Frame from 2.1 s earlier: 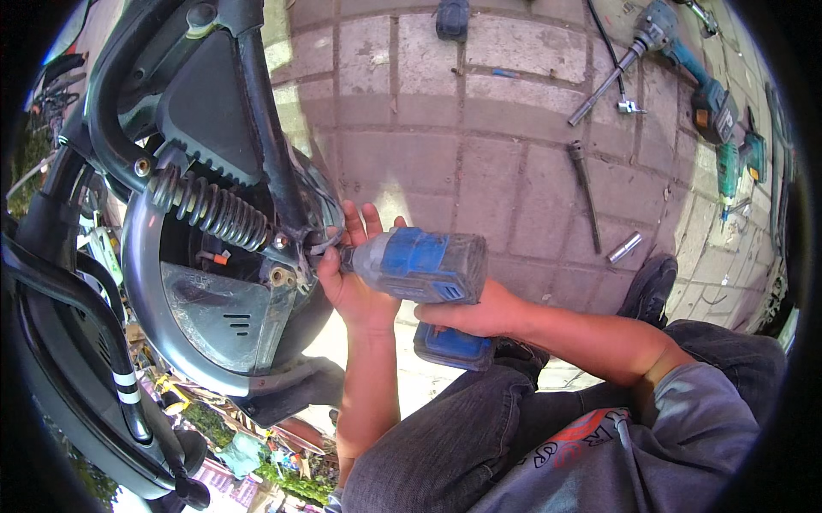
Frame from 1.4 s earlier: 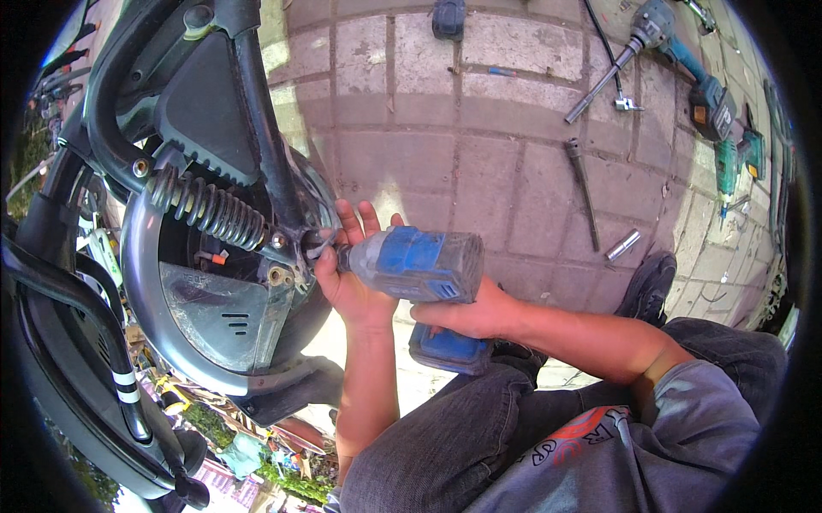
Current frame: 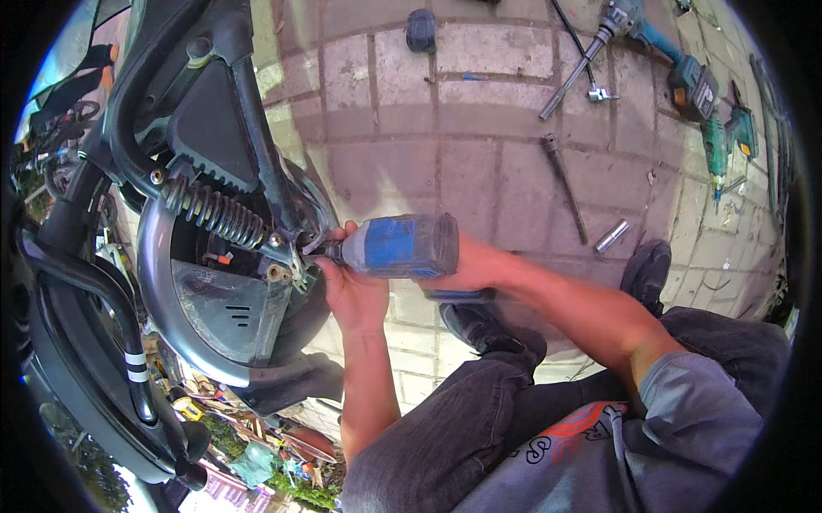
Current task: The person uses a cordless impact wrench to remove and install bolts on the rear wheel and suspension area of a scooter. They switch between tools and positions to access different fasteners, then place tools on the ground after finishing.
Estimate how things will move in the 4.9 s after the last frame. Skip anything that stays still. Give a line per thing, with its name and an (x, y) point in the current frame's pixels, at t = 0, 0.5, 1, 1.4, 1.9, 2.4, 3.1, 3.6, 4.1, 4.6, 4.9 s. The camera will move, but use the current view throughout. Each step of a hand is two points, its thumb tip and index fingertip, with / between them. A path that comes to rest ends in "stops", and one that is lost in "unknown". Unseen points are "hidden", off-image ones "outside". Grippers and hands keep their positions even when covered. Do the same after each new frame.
blue and grey cordless impact wrench: (403, 249) (425, 263) (417, 290) (401, 298) (401, 293) (402, 254) (401, 233) (412, 231) stops
left hand: (316, 263)/(333, 233) (333, 273)/(356, 245) (325, 280)/(351, 258) (314, 282)/(343, 261) (324, 273)/(350, 253) (328, 245)/(353, 238) (333, 209)/(346, 205) (337, 206)/(353, 199) (335, 208)/(349, 202) (337, 205)/(352, 199) (329, 211)/(347, 205)
right hand: (421, 286)/(404, 245) (434, 302)/(427, 283) (414, 327)/(408, 287) (398, 333)/(392, 297) (395, 331)/(391, 299) (394, 290)/(399, 283) (393, 267)/(400, 258) (410, 270)/(409, 268) (405, 277)/(403, 270) (406, 274)/(403, 270) (408, 270)/(407, 266)

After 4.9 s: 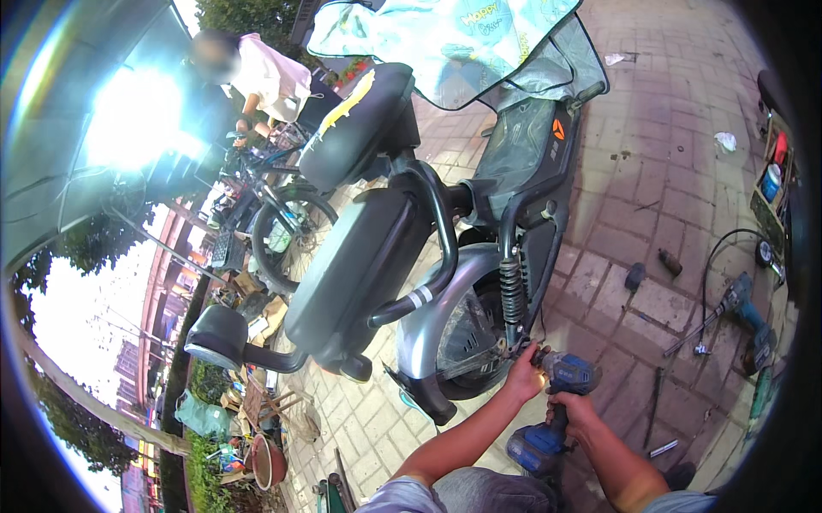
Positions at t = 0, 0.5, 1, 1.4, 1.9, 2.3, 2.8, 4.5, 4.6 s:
blue and grey cordless impact wrench: (565, 382) (567, 378) (567, 379) (568, 381) (576, 388) (573, 383) (562, 390) (541, 391) (540, 393)
right hand: (552, 398)/(552, 397) (558, 396)/(560, 392) (557, 397)/(558, 393) (557, 399)/(557, 398) (564, 406)/(565, 403) (561, 399)/(555, 399) (547, 407)/(550, 405) (531, 411)/(532, 399) (526, 411)/(530, 395)

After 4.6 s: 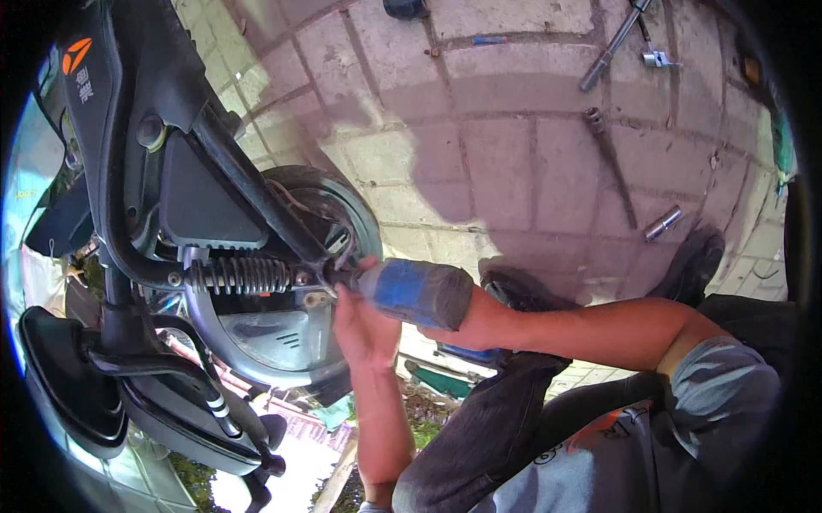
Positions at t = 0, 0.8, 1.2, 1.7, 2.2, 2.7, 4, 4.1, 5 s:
blue and grey cordless impact wrench: (415, 294) (413, 288) (415, 283) (431, 270) (431, 296) (415, 298) (409, 275) stops
right hand: (419, 330)/(408, 297) (425, 324)/(415, 291) (426, 325)/(416, 290) (438, 312)/(435, 289) (427, 337)/(426, 317) (426, 330)/(419, 302) (416, 313)/(407, 280) (415, 313)/(406, 280) (426, 311)/(414, 276)

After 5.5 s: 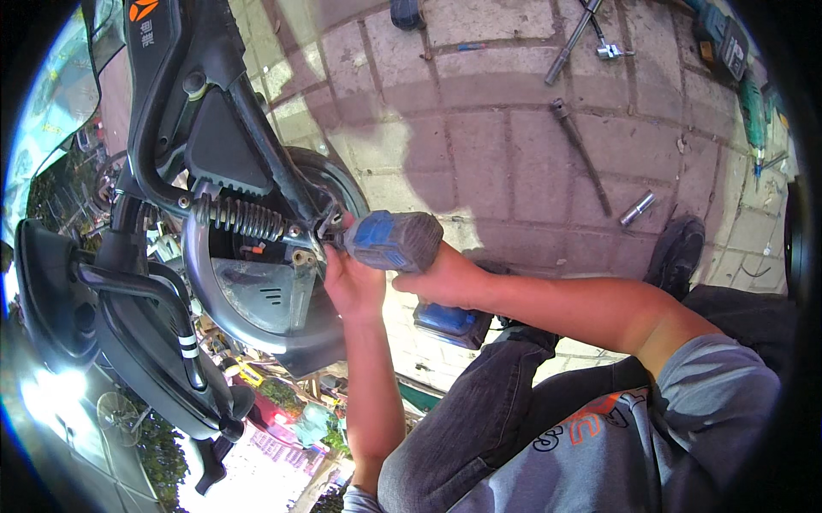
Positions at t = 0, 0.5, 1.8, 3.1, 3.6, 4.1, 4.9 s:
blue and grey cordless impact wrench: (393, 245) (416, 233) (393, 240) (390, 257) (420, 260) (417, 267) (402, 255)
left hand: (327, 246)/(344, 218) (339, 247)/(357, 223) (326, 238)/(350, 216) (327, 251)/(347, 226) (336, 248)/(364, 232) (332, 250)/(361, 237) (324, 242)/(345, 222)
right hand: (404, 283)/(400, 265) (425, 272)/(421, 255) (403, 274)/(398, 247) (419, 285)/(416, 259) (425, 292)/(418, 264) (419, 297)/(416, 275) (414, 281)/(410, 258)

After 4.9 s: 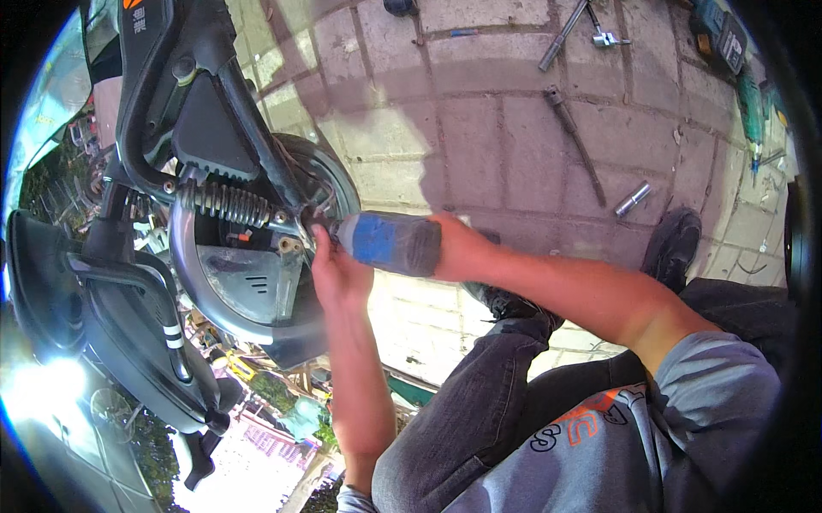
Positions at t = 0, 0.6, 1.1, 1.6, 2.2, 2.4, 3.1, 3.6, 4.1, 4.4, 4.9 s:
left hand: (312, 230)/(333, 210) (314, 230)/(337, 216) (312, 237)/(333, 218) (315, 237)/(336, 217) (331, 192)/(319, 180) (317, 200)/(308, 181) (309, 248)/(288, 198) (311, 259)/(289, 207) (312, 261)/(285, 211) (309, 253)/(282, 207) (313, 254)/(289, 204)
right hand: (402, 269)/(399, 247) (384, 273)/(384, 249) (391, 280)/(387, 255) (389, 272)/(389, 255) (391, 267)/(388, 247) (391, 267)/(392, 249) (388, 271)/(388, 253) (389, 271)/(388, 253) (389, 273)/(388, 248) (396, 265)/(395, 243) (406, 269)/(399, 242)

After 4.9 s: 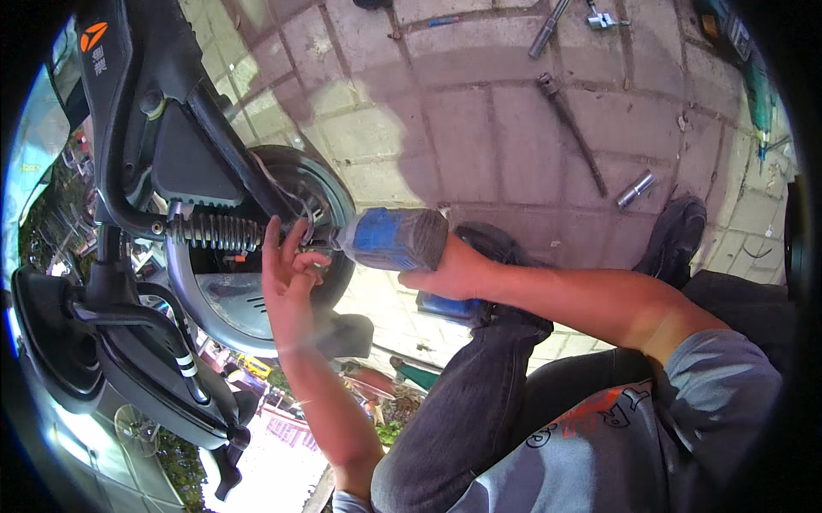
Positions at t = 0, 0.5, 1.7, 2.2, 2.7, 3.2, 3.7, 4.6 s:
blue and grey cordless impact wrench: (394, 241) (403, 249) (377, 263) (378, 242) (369, 246) (371, 249) (369, 251) (372, 245)
left hand: (308, 270)/(279, 220) (321, 252)/(344, 230) (306, 242)/(328, 226) (312, 242)/(331, 236) (311, 203)/(309, 207) (331, 204)/(318, 221) (313, 202)/(306, 227) (284, 216)/(297, 234)
right hand: (404, 277)/(395, 247) (401, 290)/(404, 284) (395, 286)/(392, 260) (386, 280)/(383, 254) (388, 278)/(388, 257) (386, 280)/(390, 263) (384, 280)/(388, 266) (387, 279)/(386, 259)

